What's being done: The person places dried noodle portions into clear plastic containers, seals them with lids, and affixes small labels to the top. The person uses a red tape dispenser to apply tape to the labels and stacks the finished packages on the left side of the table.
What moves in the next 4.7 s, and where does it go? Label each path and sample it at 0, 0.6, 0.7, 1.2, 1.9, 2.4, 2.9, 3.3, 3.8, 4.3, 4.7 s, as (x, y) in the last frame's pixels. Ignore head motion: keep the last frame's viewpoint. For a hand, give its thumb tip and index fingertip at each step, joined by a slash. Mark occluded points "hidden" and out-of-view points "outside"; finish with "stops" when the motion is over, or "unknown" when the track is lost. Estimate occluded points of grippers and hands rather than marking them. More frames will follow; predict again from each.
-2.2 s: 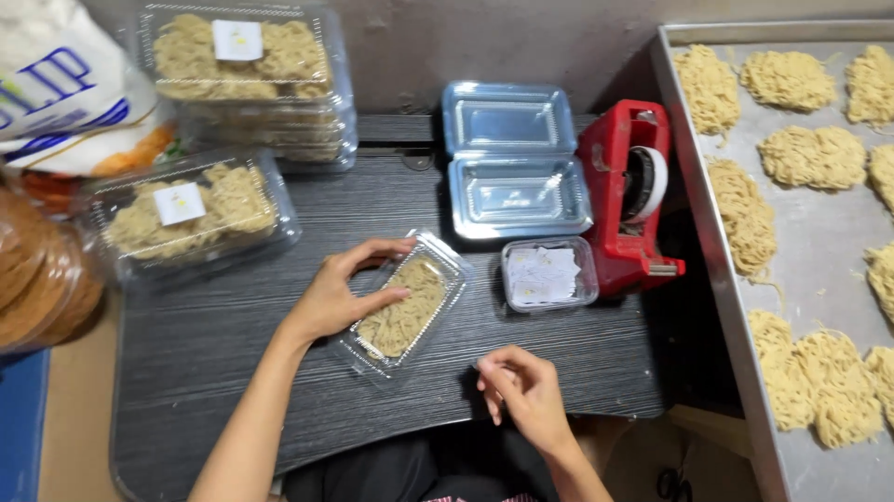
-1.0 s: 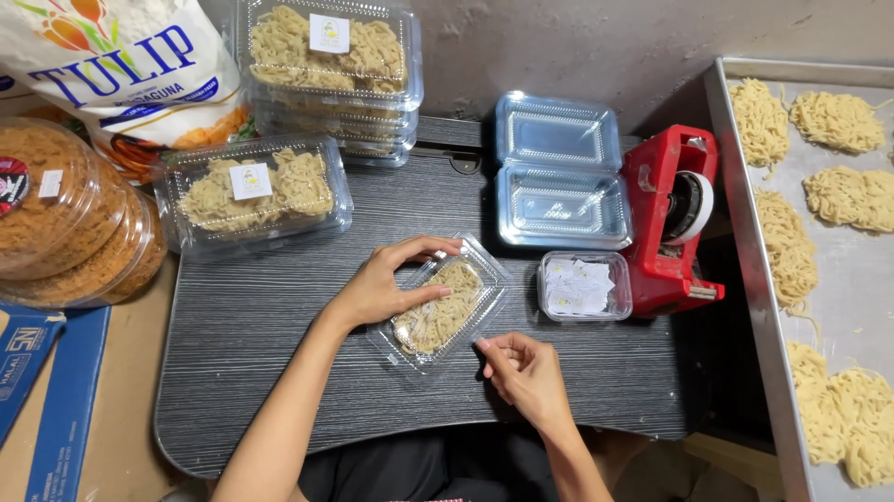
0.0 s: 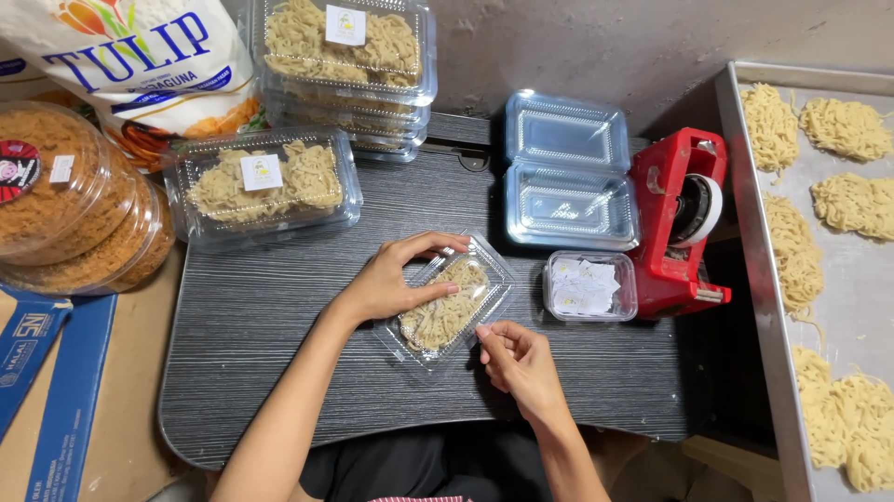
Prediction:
small clear plastic container of noodles: (447, 305) (449, 322) (451, 328) (456, 324) (459, 325) (456, 339) stops
small white paper label: hidden hidden hidden hidden (586, 299) (482, 339) (459, 335) stops
left hand: (457, 291)/(467, 250) (455, 295)/(474, 261) (455, 307)/(479, 268) (457, 322)/(474, 271) (463, 315)/(481, 272) (465, 307)/(482, 273) (459, 316)/(481, 278) (460, 331)/(486, 290) (466, 335)/(487, 291) (467, 336)/(488, 291) (473, 308)/(489, 292)
right hand: (479, 328)/(481, 349) (507, 366)/(512, 370) (553, 344)/(555, 345) (584, 302)/(587, 303) (594, 303)/(601, 302) (485, 326)/(472, 327) (466, 374)/(462, 346) (522, 358)/(517, 342) (719, 285)/(728, 284) (705, 276)/(713, 292) (706, 276)/(715, 285)

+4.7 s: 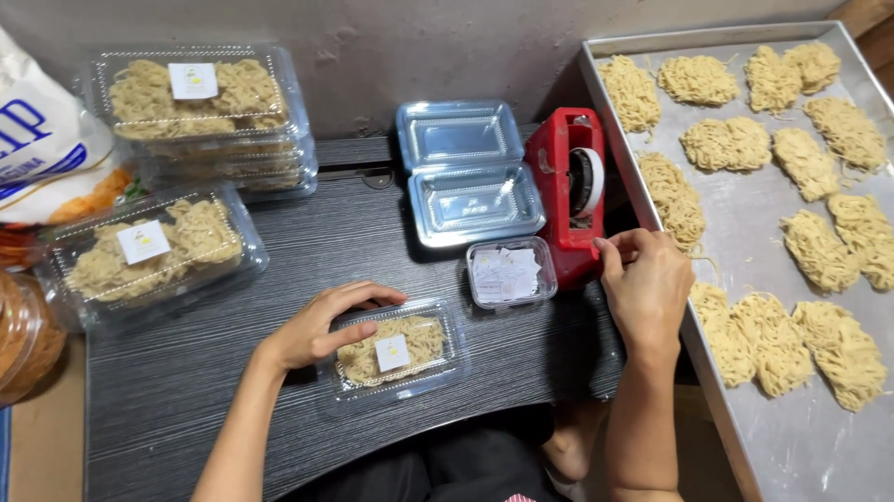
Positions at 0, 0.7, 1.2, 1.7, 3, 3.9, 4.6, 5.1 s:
small white paper label: (391, 353) (391, 353) (391, 353) (391, 353) (391, 353) (391, 353) (394, 351) (393, 326)
left hand: (382, 324)/(404, 304) (384, 327)/(405, 302) (386, 327)/(405, 301) (384, 322)/(406, 297) (389, 326)/(404, 298) (384, 323)/(405, 296) (387, 360)/(402, 295) (391, 338)/(386, 313)
right hand: (601, 240)/(611, 246) (621, 239)/(635, 224) (620, 256)/(632, 268) (614, 266)/(624, 282) (608, 267)/(629, 288) (596, 302)/(602, 282) (415, 296)/(410, 283) (411, 289)/(409, 293)

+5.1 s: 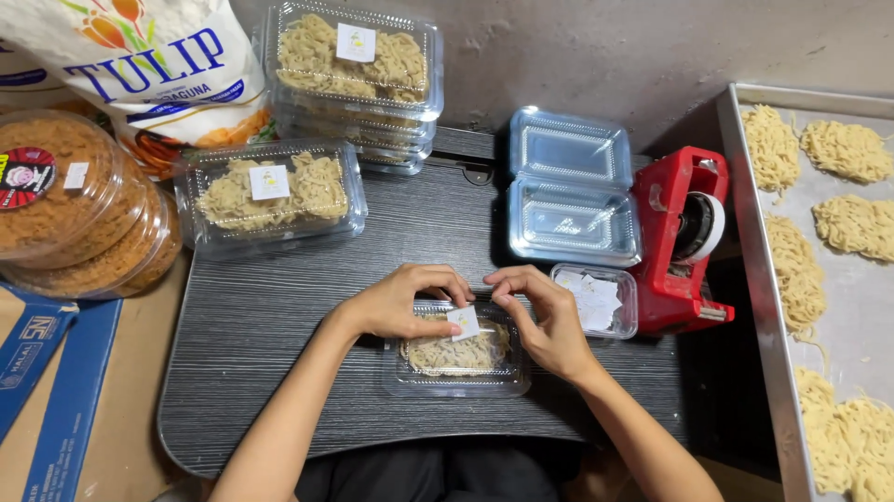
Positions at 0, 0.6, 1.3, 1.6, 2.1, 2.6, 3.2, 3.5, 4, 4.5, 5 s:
small white paper label: (462, 323) (469, 299) (468, 299) (469, 299) (469, 295) (469, 297) (465, 295) (467, 299) (470, 302) (461, 288) (451, 266)
left hand: (464, 336)/(463, 309) (463, 301)/(463, 286) (463, 302)/(464, 288) (466, 308)/(473, 297) (464, 299)/(470, 291) (466, 300)/(471, 293) (460, 295)/(465, 291) (463, 298)/(465, 295) (464, 307)/(469, 301) (461, 291)/(470, 285) (455, 271)/(462, 236)
right hand: (497, 293)/(494, 296) (493, 296)/(499, 265) (486, 300)/(495, 266) (484, 299)/(494, 272) (477, 306)/(494, 265) (481, 305)/(494, 265) (483, 310)/(495, 281) (482, 306)/(495, 269) (479, 306)/(494, 269) (484, 307)/(503, 265) (521, 283)/(534, 263)

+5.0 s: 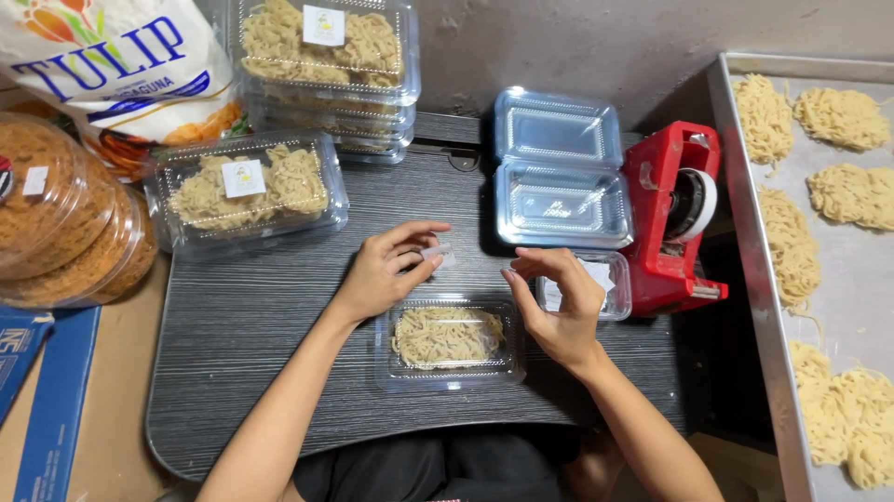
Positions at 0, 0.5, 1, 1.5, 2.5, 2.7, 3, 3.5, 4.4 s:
left hand: (442, 262)/(448, 225) (443, 259)/(448, 246) stops
right hand: (509, 271)/(521, 249) (716, 322)/(723, 315) (705, 279)/(710, 284) (699, 274)/(706, 286) (719, 295)/(747, 300) (717, 304)/(743, 308) (707, 310)/(724, 312) (700, 311)/(694, 306) (730, 300)/(717, 296)

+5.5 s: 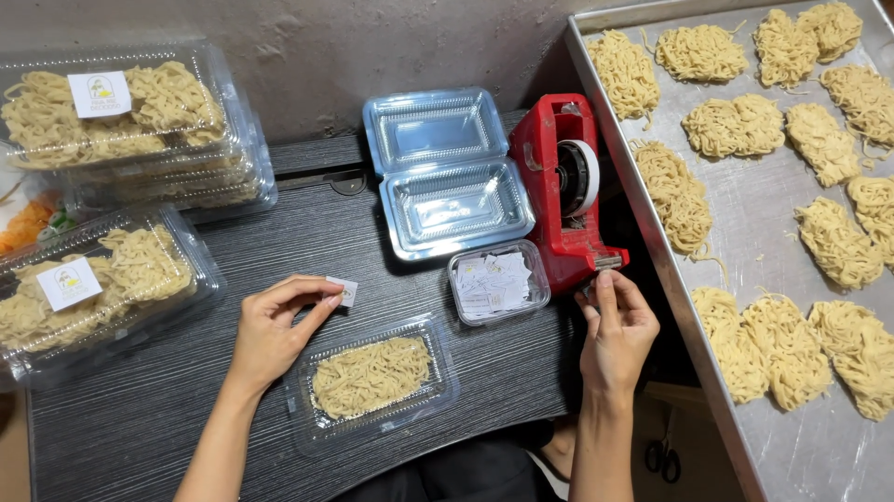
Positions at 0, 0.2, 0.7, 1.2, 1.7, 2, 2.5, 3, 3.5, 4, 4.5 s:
small white paper label: (341, 291) (342, 291) (342, 292) (341, 292) (353, 278) (557, 156) (594, 110) (590, 107) (590, 109) (589, 113) (543, 169)
left hand: (340, 301)/(344, 288) (340, 301)/(343, 288) (341, 301)/(344, 288) (341, 302)/(344, 289) (340, 288)/(359, 298) (547, 206)/(562, 174) (598, 202)/(602, 120) (602, 195)/(598, 115) (598, 198)/(596, 118) (596, 198)/(594, 121) (541, 185)/(551, 173)
right hand: (603, 274)/(601, 269) (601, 274)/(602, 270) (601, 272)/(602, 270) (605, 272)/(602, 271) (622, 266)/(613, 265) (604, 266)/(600, 265) (606, 270)/(593, 271) (607, 269)/(594, 272) (602, 270)/(594, 273) (600, 270)/(598, 278) (587, 309)/(578, 315)

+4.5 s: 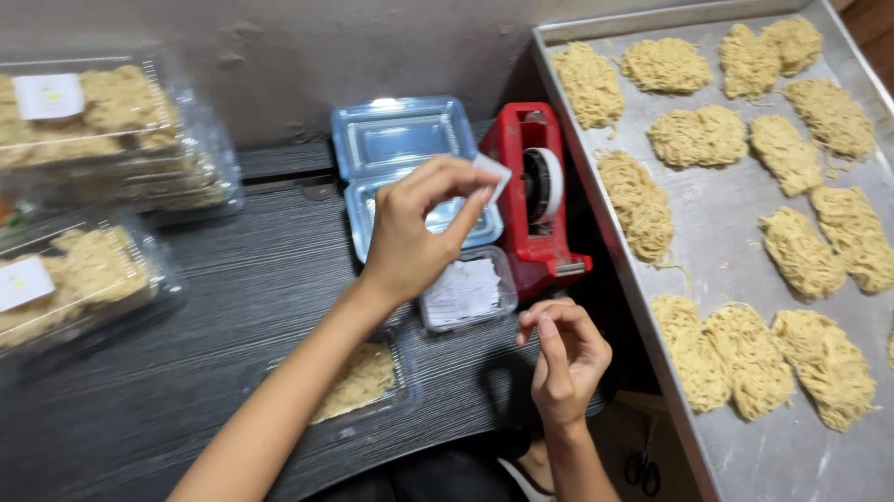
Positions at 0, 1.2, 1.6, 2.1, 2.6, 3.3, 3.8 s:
small white paper label: (490, 177) (320, 302) (320, 306) (320, 308) (322, 310) (328, 329) (314, 382)
left hand: (490, 193)/(498, 181) (317, 310)/(288, 264) (318, 312)/(287, 272) (317, 314)/(288, 283) (320, 323)/(295, 296) (312, 330)/(284, 260) (323, 367)/(329, 323)
right hand: (542, 318)/(534, 324) (358, 305)/(359, 301) (349, 307)/(348, 311) (346, 307)/(347, 310) (343, 313)/(347, 310) (350, 328)/(359, 254) (367, 319)/(365, 258)

